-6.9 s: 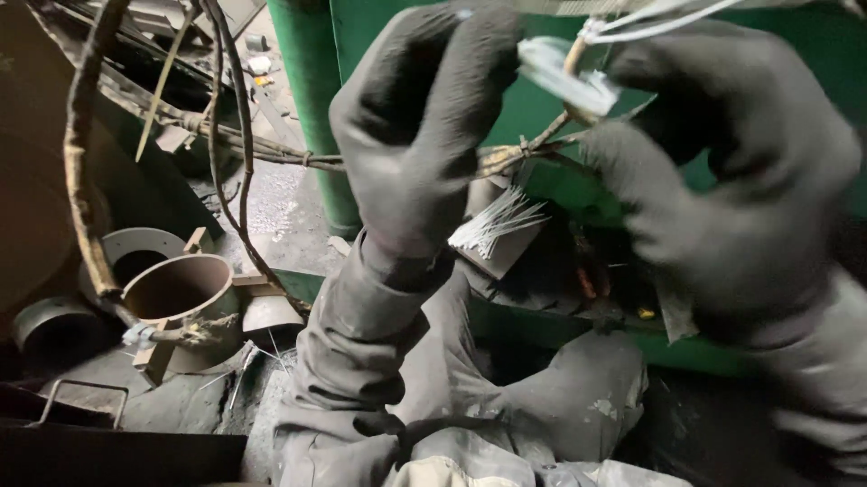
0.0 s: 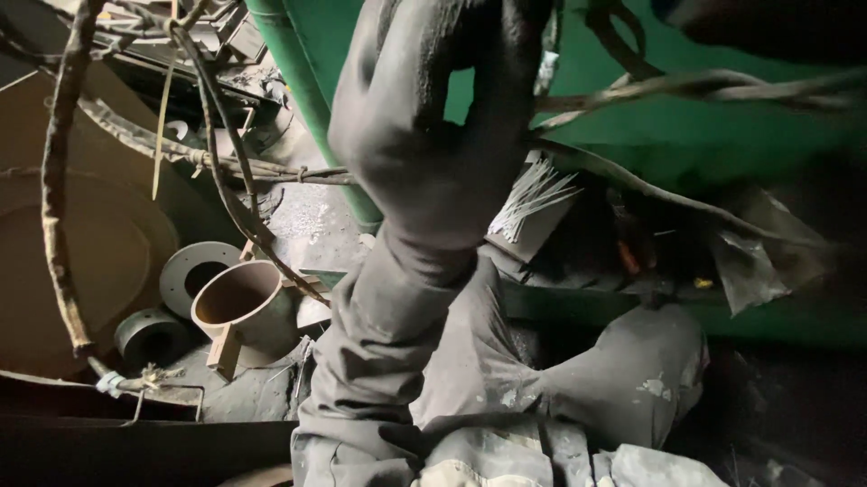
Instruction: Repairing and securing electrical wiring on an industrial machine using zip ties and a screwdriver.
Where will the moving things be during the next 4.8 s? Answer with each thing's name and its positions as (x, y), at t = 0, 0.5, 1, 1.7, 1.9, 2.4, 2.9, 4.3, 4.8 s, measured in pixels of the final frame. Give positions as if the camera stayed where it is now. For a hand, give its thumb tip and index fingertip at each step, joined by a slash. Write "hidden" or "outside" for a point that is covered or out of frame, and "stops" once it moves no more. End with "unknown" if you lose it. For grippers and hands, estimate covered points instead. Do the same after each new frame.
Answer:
orange-handled cutting pliers: (631, 241) (631, 241) (631, 241) (647, 218) (651, 230) (533, 262) (503, 181) (508, 225) (504, 209)
beige cable with stripped end: (596, 100) (637, 172) (605, 142) (553, 95) (559, 90) (573, 92) (556, 100) (582, 105) (592, 108)
bunch of white zip tie tails: hidden hidden hidden (388, 11) (388, 11) (367, 50) (347, 87) (286, 79) (290, 51)
left hand: (508, 21)/outside (536, 109)/(504, 86) (454, 180)/(432, 151) (442, 38)/(469, 35) (440, 49)/(463, 37) (464, 12)/(469, 10) (447, 56)/(461, 29) (462, 101)/(431, 23) (517, 26)/(537, 5)

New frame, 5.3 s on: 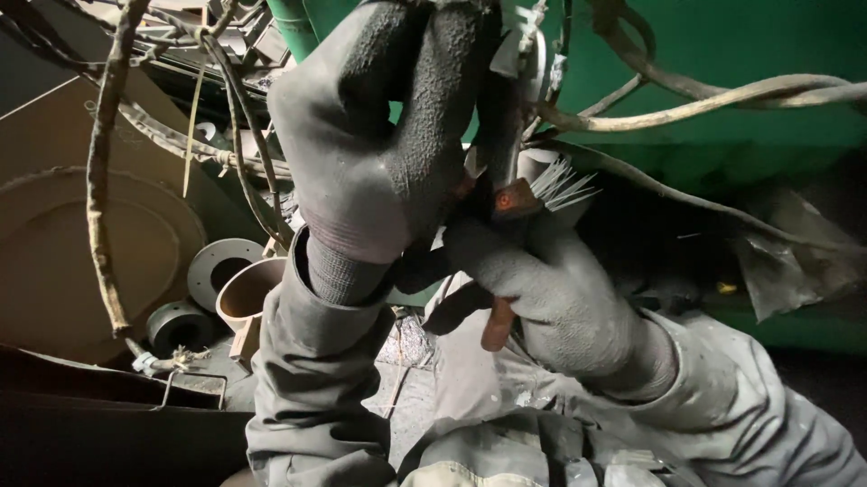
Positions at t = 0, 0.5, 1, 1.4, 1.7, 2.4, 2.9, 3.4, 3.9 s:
orange-handled cutting pliers: (501, 192) (517, 176) (529, 170) (492, 182) (462, 241) (806, 296) (676, 229) (698, 268) (698, 268)
beige cable with stripped end: (572, 122) (587, 118) (589, 115) (570, 132) (577, 144) stops
bunch of white zip tie tails: (278, 45) (281, 11) (379, 11) (253, 45) (229, 19) (603, 308) hidden hidden hidden
left hand: (460, 50)/(460, 21) (476, 61)/(477, 44) (468, 53)/(480, 34) (474, 59)/(486, 42) (399, 62)/(417, 48) (596, 341)/(571, 331) (607, 320)/(613, 313) (629, 319)/(641, 300) (513, 181)/(459, 116)
right hand: (484, 262)/(452, 239) (495, 203)/(460, 255) (509, 194)/(469, 240) (466, 229)/(450, 189) (435, 277)/(422, 230) (729, 314)/(746, 283) (677, 237)/(684, 245) unknown

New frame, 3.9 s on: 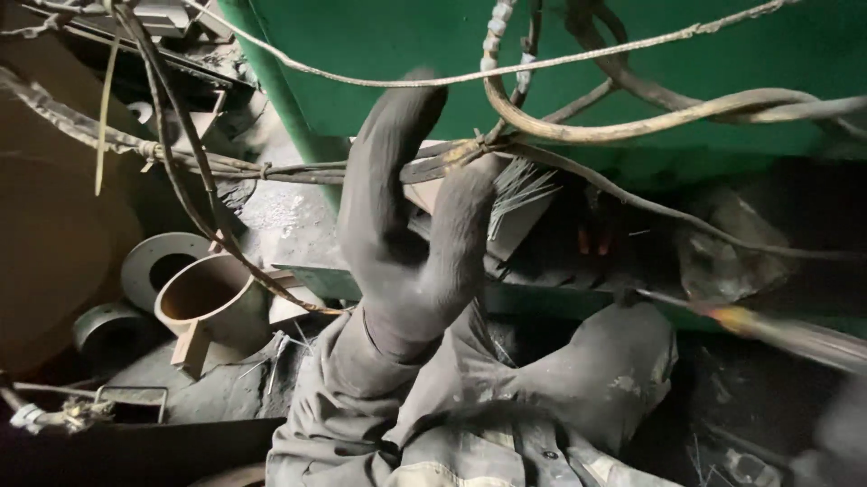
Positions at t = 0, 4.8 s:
beige cable with stripped end: (535, 127) (493, 119)
left hand: (474, 171)/(412, 100) (415, 66)/(426, 28)

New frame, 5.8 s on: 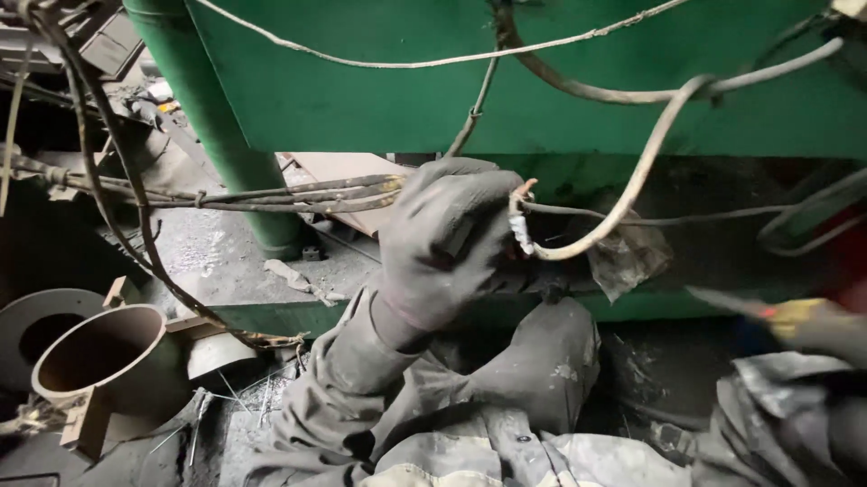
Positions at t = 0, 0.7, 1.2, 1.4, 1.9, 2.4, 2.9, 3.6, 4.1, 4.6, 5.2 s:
beige cable with stripped end: (558, 253) (580, 192) (628, 259) (599, 282) (587, 299) (595, 297) (597, 297) (602, 301) (617, 293) (602, 291) (532, 250)
yellow and red screwdriver: (786, 315) hidden hidden hidden hidden hidden hidden hidden (605, 358) (579, 312) (540, 247)
left hand: (517, 215)/(518, 182) (516, 246)/(520, 208) (358, 278)/(358, 245) (526, 267)/(552, 265) (548, 249)/(558, 254) (574, 263)/(574, 254) (571, 261)/(552, 235) (532, 224)/(559, 241) (551, 265)/(584, 297) (584, 230)/(589, 241) (460, 197)/(448, 147)
right hand: (695, 309)/(744, 252) (561, 198)/(591, 190) (607, 261)/(623, 242) (586, 273)/(600, 258) (578, 295)/(587, 285) (584, 277)/(597, 280) (581, 279)/(596, 282) (595, 283)/(609, 279) (607, 304)/(607, 288) (589, 292)/(600, 277) (518, 247)/(533, 237)

